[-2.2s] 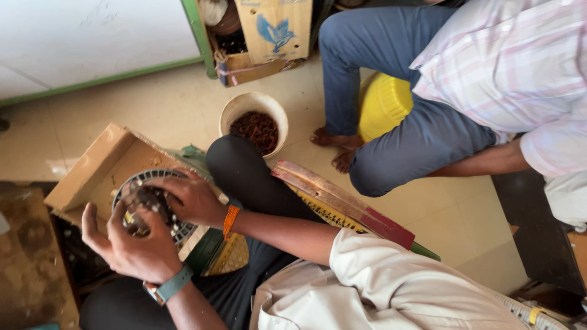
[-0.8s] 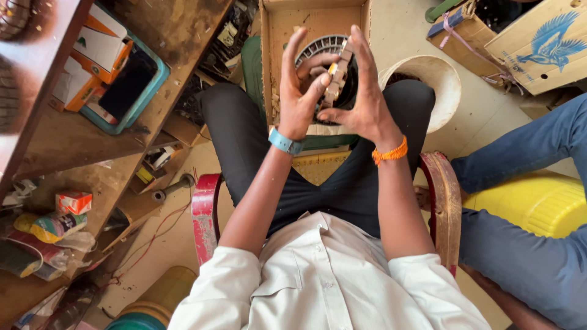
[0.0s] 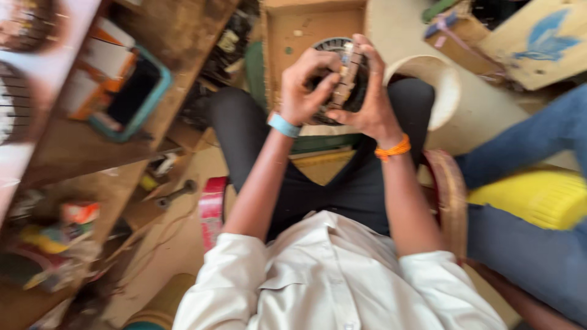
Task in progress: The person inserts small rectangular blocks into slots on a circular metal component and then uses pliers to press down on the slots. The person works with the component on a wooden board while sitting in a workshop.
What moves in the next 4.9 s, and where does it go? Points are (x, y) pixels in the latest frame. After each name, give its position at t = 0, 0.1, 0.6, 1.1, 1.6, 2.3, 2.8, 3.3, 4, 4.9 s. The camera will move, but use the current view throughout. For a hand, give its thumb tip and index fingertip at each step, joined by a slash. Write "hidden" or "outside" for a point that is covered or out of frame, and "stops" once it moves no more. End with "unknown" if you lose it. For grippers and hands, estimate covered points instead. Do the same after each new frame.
round slotted metal stator core: (347, 79) (347, 77) (352, 77) (344, 79) (358, 68) (359, 59) (341, 62) (329, 71) (328, 68) (318, 70)
left hand: (335, 76)/(335, 65) (339, 76)/(337, 67) (346, 73)/(341, 69) (304, 65)/(305, 65) (290, 66)/(283, 67) (361, 92)/(352, 51) (342, 80)/(336, 57) (334, 81)/(323, 54) (330, 82)/(323, 54) (319, 81)/(287, 20)
right hand: (329, 118)/(367, 48) (332, 119)/(370, 49) (333, 116)/(376, 47) (327, 115)/(363, 52) (345, 105)/(387, 37) (369, 76)/(378, 25) (343, 69)/(353, 55) (335, 64)/(339, 58) (338, 90)/(339, 59) (330, 100)/(336, 52)

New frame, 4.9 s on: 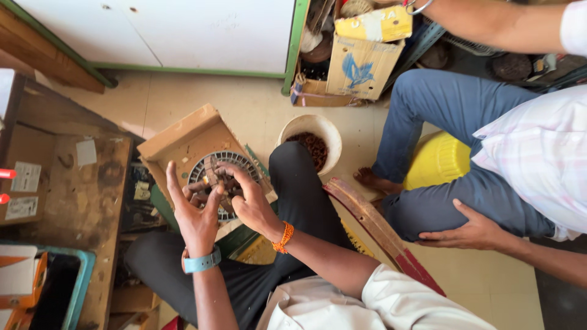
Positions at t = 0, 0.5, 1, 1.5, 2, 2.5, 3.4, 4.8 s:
round slotted metal stator core: (216, 183) (216, 177) (218, 180) (216, 182) (217, 178) (218, 178) (210, 183) (224, 201)
left hand: (221, 190)/(170, 165) (224, 184)/(190, 164) (223, 182)/(209, 170) (221, 184)/(208, 173) (221, 181)/(207, 170) (222, 182)/(206, 171) (201, 188)/(188, 175) (239, 209)/(224, 203)
right hand: (240, 198)/(220, 165) (240, 192)/(220, 163) (241, 200)/(222, 170) (244, 197)/(222, 172) (249, 207)/(225, 171) (249, 200)/(222, 172) (318, 151)/(310, 139) unknown

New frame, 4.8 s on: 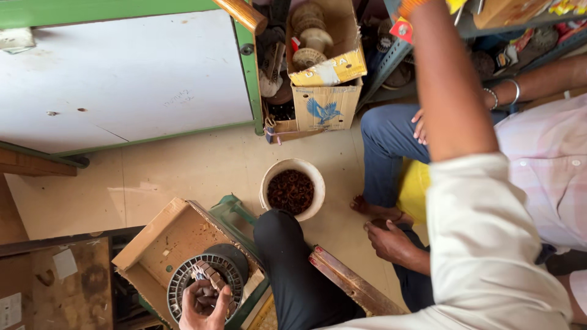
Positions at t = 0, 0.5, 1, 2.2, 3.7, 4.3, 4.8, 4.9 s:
round slotted metal stator core: (210, 284) (200, 296) (200, 301) (203, 280) (188, 280) (190, 283) stops
left hand: (227, 289)/(211, 286) (195, 306)/(184, 301) (187, 310)/(181, 300) (198, 294)/(182, 280) (182, 289)/(173, 279) (170, 305)/(163, 293) (173, 306)/(165, 295) (177, 300)/(167, 289)

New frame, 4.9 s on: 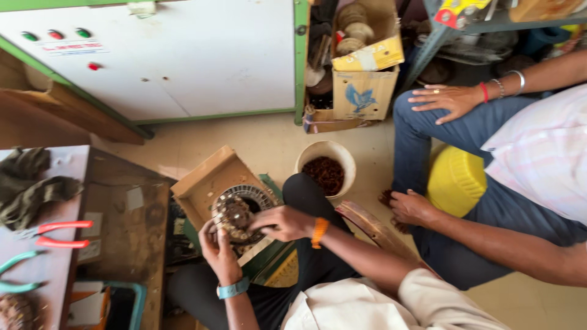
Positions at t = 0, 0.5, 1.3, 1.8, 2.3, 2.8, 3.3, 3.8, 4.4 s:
left hand: (221, 228)/(214, 220) (232, 230)/(222, 220) (229, 223)/(221, 213) (223, 218)/(216, 209) (232, 218)/(223, 208) (224, 223)/(215, 212) (228, 223)/(217, 213) (226, 231)/(217, 219) (227, 236)/(217, 224)
right hand: (268, 229)/(256, 228) (356, 202)/(350, 196) (348, 204)/(342, 197) (350, 200)/(346, 193) (545, 100)/(546, 75) (401, 115)/(394, 109) (340, 171)/(333, 165) (355, 194)/(350, 191) (354, 196)/(350, 194)

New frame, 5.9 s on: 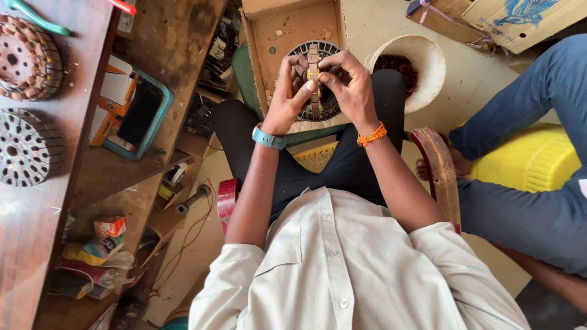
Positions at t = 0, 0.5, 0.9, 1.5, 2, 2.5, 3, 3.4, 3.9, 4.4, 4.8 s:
round slotted metal stator core: (314, 79) (318, 81) (319, 82) (320, 80) (313, 80) (318, 73) (319, 77) (319, 72) (302, 76) (306, 78) (309, 76)
left hand: (316, 83)/(307, 66) (320, 85)/(313, 69) (321, 86)/(313, 70) (324, 85)/(315, 67) (315, 84)/(308, 66) (311, 73)/(310, 67) (277, 66)/(269, 55) (331, 118)/(314, 74) (301, 86)/(291, 64) (299, 85)/(294, 67) (305, 83)/(300, 67)
right hand: (320, 73)/(324, 66) (327, 78)/(330, 72) (327, 73)/(329, 74) (329, 106)/(330, 76) (338, 100)/(325, 72) (314, 116)/(314, 38) (316, 116)/(314, 43) (330, 84)/(318, 38) (312, 81)/(311, 51) (354, 73)/(344, 48) (339, 55)/(341, 37)

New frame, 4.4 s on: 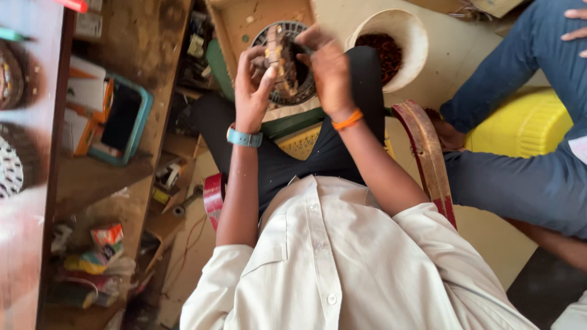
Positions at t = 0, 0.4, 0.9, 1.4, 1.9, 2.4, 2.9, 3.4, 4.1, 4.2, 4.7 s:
round slotted metal stator core: (281, 62) (283, 60) (284, 75) (278, 74) (279, 72) (288, 76) (285, 75) (284, 75) (281, 74) stops
left hand: (274, 70)/(267, 52) (279, 67)/(273, 52) (279, 76)/(273, 61) (275, 74)/(270, 62) (279, 74)/(270, 61) (293, 79)/(280, 54) (287, 77)/(258, 36) (286, 75)/(277, 51) (281, 76)/(274, 60) (281, 78)/(274, 62) (276, 77)/(270, 60)
right hand: (326, 50)/(313, 26) (312, 34)/(311, 16) (315, 48)/(311, 44) (289, 73)/(290, 58) (279, 67)/(285, 58) (293, 61)/(296, 61) (302, 95)/(290, 66) (308, 100)/(288, 68) (306, 113)/(288, 72) (309, 112)/(287, 70) (306, 100)/(286, 57)

